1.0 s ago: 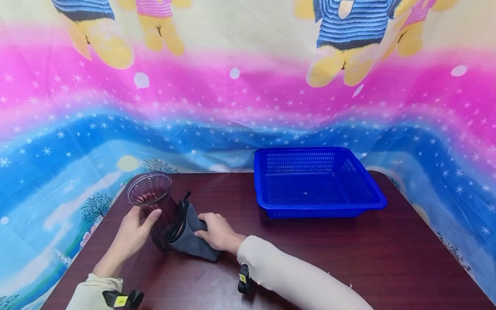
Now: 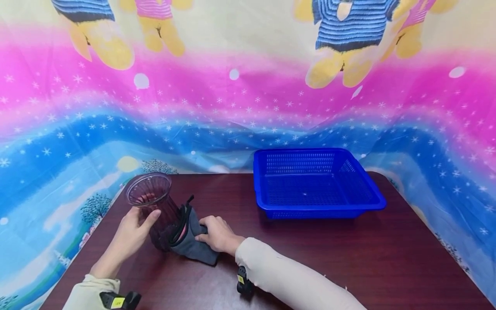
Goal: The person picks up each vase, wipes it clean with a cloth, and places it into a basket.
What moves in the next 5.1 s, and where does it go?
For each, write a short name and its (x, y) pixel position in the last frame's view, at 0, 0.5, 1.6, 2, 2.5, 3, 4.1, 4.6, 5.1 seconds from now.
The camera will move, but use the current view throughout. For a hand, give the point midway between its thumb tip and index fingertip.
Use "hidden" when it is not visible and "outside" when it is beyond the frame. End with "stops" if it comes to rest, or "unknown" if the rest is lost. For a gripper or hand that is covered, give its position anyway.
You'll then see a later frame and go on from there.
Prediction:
gray and pink cloth: (189, 236) (190, 236) (190, 236) (190, 236) (190, 236) (190, 236) (189, 236) (188, 233) (183, 224)
right hand: (197, 234) (197, 234) (198, 234) (198, 234) (198, 234) (198, 235) (197, 233) (195, 231) (191, 221)

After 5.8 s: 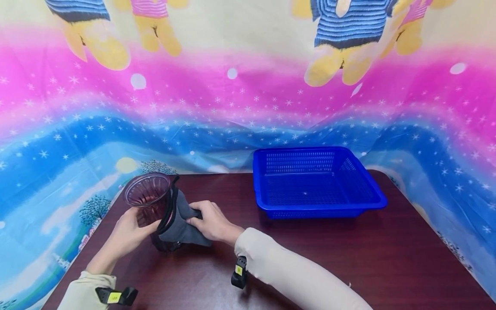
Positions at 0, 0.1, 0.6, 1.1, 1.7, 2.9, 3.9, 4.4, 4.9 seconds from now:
gray and pink cloth: (179, 218) (179, 218) (180, 222) (184, 229) (187, 234) (187, 235) (180, 221) (178, 217) (180, 221)
right hand: (186, 218) (186, 218) (187, 222) (192, 228) (193, 233) (194, 235) (188, 220) stops

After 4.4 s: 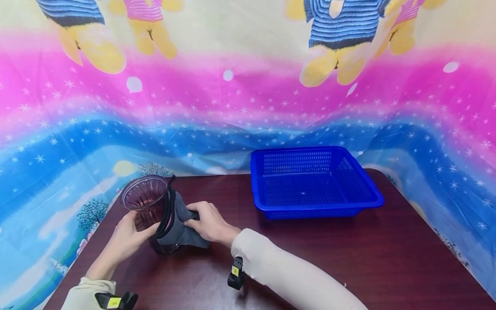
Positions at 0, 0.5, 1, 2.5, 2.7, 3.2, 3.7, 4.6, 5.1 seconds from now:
gray and pink cloth: (176, 220) (178, 223) (184, 232) (185, 233) (184, 231) (177, 220) (174, 216) (180, 226) (183, 230)
right hand: (183, 219) (185, 222) (191, 231) (192, 233) (190, 231) (184, 220) (182, 217) (187, 224) (191, 229)

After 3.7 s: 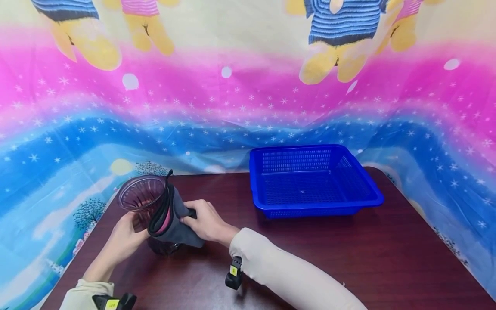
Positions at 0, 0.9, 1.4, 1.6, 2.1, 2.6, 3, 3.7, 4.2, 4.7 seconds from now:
gray and pink cloth: (172, 216) (179, 226) (182, 230) (183, 231) (183, 231) (182, 231) (179, 226) (171, 216) (173, 220) (179, 228)
right hand: (180, 216) (185, 224) (189, 229) (190, 230) (190, 230) (190, 230) (185, 224) (177, 216) (179, 219) (186, 226)

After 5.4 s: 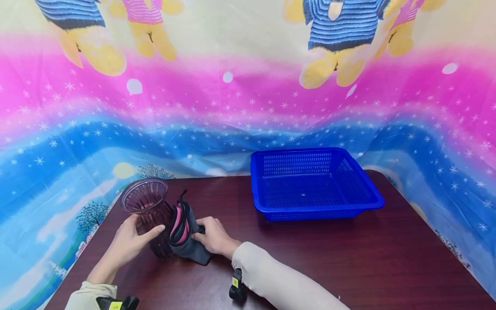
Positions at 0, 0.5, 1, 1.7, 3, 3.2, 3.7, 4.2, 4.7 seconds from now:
gray and pink cloth: (185, 233) (185, 233) (179, 229) (173, 219) (183, 232) (184, 233) (185, 234) (184, 234) (179, 228)
right hand: (192, 235) (191, 234) (186, 226) (179, 218) (189, 232) (190, 233) (191, 235) (190, 235) (185, 226)

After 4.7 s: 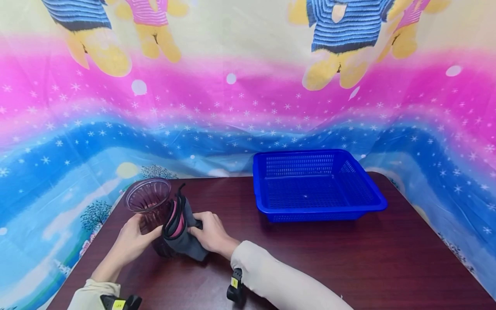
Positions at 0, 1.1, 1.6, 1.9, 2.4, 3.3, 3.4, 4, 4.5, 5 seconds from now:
gray and pink cloth: (181, 228) (175, 218) (180, 225) (184, 230) (189, 234) stops
left hand: (161, 219) (162, 218) (161, 218) (161, 218) (161, 217) (157, 209) (156, 208) (157, 212) stops
right hand: (187, 226) (180, 218) (185, 224) (189, 230) (194, 235) stops

